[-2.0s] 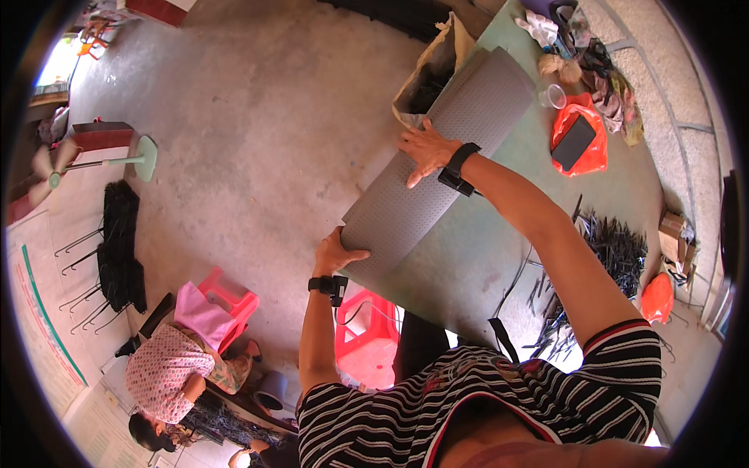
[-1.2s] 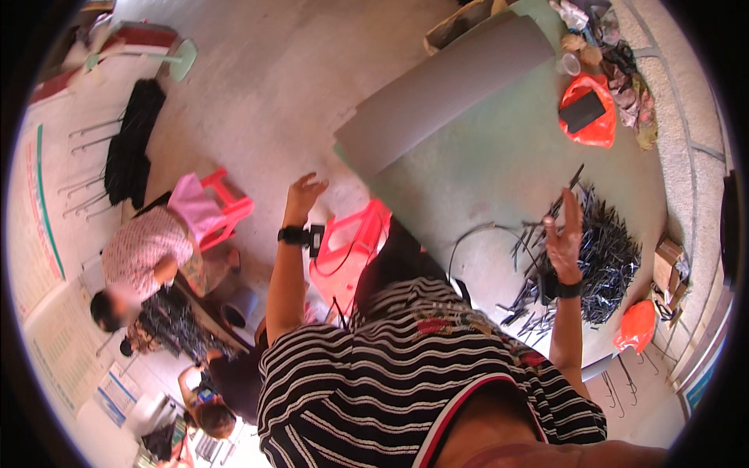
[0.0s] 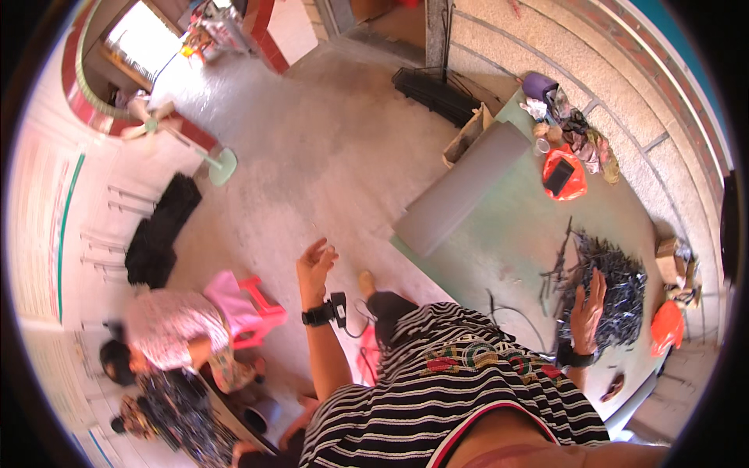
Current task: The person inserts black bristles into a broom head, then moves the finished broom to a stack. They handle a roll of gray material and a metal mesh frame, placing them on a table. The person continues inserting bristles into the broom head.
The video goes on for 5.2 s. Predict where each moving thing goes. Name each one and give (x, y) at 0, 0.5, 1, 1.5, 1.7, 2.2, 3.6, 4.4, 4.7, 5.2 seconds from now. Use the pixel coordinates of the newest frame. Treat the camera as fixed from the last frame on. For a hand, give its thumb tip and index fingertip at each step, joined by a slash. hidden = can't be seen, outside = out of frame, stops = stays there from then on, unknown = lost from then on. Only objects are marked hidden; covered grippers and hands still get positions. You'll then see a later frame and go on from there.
black mesh rack with hooked rod: (435, 96) (435, 96) (435, 96) (435, 96) (435, 96) (435, 96) (432, 100) (429, 105) (406, 107) (371, 133)
left hand: (330, 250)/(326, 242) (219, 234)/(219, 230) (249, 204)/(250, 203) (255, 181)/(256, 186) (254, 177)/(257, 182) (276, 114)/(278, 117) (313, 54)/(312, 60) (329, 41)/(329, 46) (343, 38)/(342, 42) (362, 14)/(362, 16)
right hand: (585, 289)/(597, 269) (431, 219)/(448, 184) (410, 190)/(425, 161) (410, 149)/(427, 126) (422, 142)/(440, 123) (395, 80)/(409, 65) outside/(461, 3) (437, 10)/(427, 13) outside (361, 15)/(345, 16)

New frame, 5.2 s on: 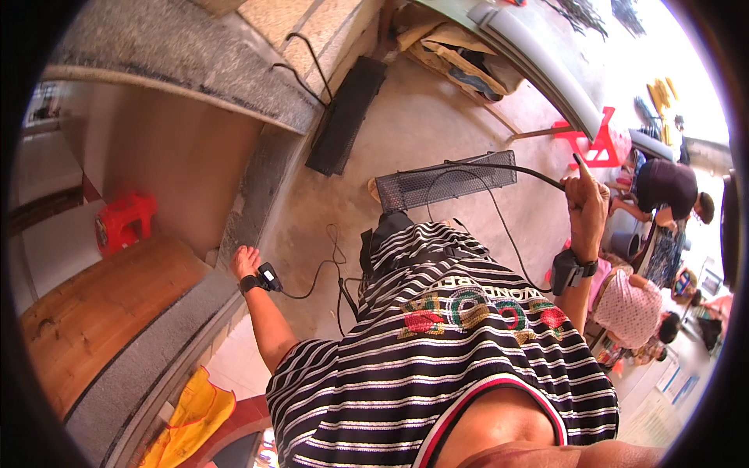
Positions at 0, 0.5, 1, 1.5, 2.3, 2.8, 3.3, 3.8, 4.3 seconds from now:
black mesh rack with hooked rod: (446, 181) (465, 195) (458, 190) (437, 175) (453, 186) (448, 178) (409, 147) (355, 124) (344, 115)
black mesh rack with hooked rod: (348, 116) (348, 116) (348, 116) (348, 116) (351, 113) (341, 152) (305, 231) (305, 240) (313, 222)
left hand: (244, 244)/(243, 244) (254, 214)/(251, 207) (260, 178)/(258, 171) (300, 88)/(285, 81) (304, 57)/(314, 65) (201, 185)/(218, 194) (185, 288)/(204, 300) (191, 340)/(211, 347) (196, 323)/(219, 331)
right hand: (584, 168)/(585, 198) (614, 222)/(607, 231) (610, 204)/(605, 231) (592, 194)/(588, 221) (594, 200)/(589, 226) (553, 152)/(554, 178) (453, 82)/(462, 108) (339, 56)/(361, 68) (287, 52)/(295, 53)

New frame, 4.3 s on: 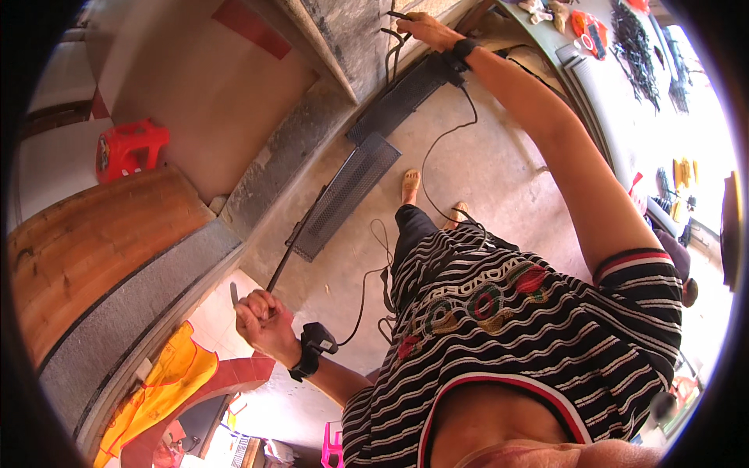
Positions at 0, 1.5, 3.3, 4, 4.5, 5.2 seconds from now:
black mesh rack with hooked rod: (404, 99) (441, 102) stops
black mesh rack with hooked rod: (343, 197) (497, 179) (620, 194) (626, 159) (621, 127) (644, 132)
left hand: (236, 305)/(260, 316) (424, 167)/(415, 161) (652, 188)/(647, 174) (628, 171)/(622, 168) (612, 146)/(607, 146) (640, 155)/(633, 145)

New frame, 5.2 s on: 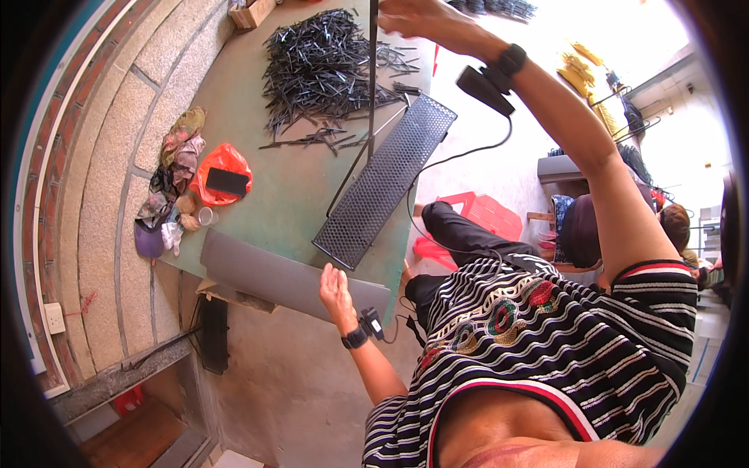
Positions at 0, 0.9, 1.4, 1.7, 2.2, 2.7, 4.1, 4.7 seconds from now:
black mesh rack with hooked rod: (385, 180) (405, 153) stops
left hand: (342, 272)/(329, 266) (428, 133)/(418, 133) (416, 92)/(408, 96) (446, 86)/(437, 89) (421, 105)/(410, 111) (422, 110)/(415, 113) (415, 91)/(410, 98) (418, 88)/(408, 94)
right hand: (401, 23)/(402, 19) (532, 39)/(529, 41) (462, 64)/(458, 62) (444, 79)/(442, 76) (418, 90)/(414, 88) (427, 82)/(423, 84) (426, 74)/(419, 77) (393, 82)/(390, 82)

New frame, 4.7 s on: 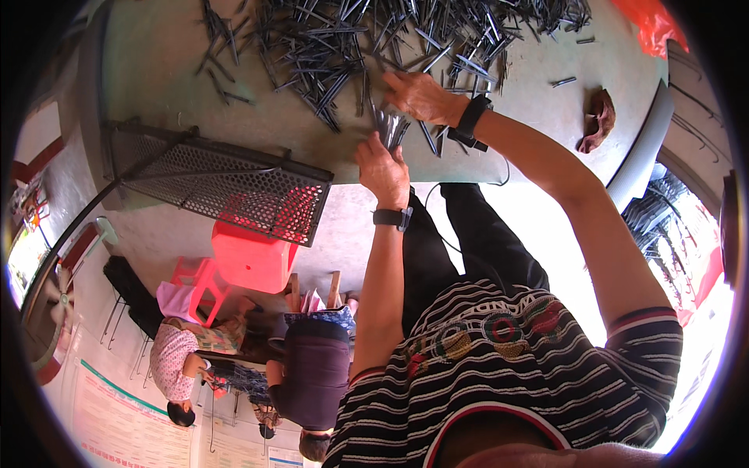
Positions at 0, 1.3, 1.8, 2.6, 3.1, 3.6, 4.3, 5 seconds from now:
left hand: (400, 150)/(376, 135) (385, 150)/(374, 132) (409, 149)/(375, 129) (407, 150)/(379, 127) (417, 151)/(378, 124) stops
right hand: (398, 102)/(397, 97) (419, 146)/(426, 142) (454, 128)/(457, 133) (430, 150)/(438, 144) (443, 125)/(438, 115) (442, 98)/(446, 85) (446, 127)/(450, 125) (427, 148)/(426, 143)

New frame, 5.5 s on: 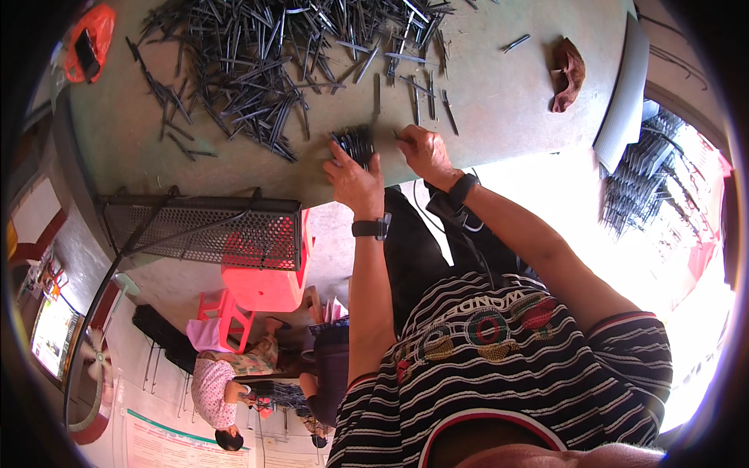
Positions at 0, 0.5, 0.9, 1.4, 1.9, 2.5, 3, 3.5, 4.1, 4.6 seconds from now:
bundle of black strips: (356, 145) (356, 146) (356, 144) (356, 145) (356, 145) (358, 146) (357, 143) (366, 140) stops
right hand: (403, 143)/(402, 135) (390, 148)/(387, 150) (379, 124)/(373, 115) (412, 86)/(413, 79) (420, 106)/(428, 109) (407, 134)/(411, 130) (435, 105)/(443, 100) (395, 151)/(399, 147) (401, 74)/(408, 56) (398, 83)/(391, 76)

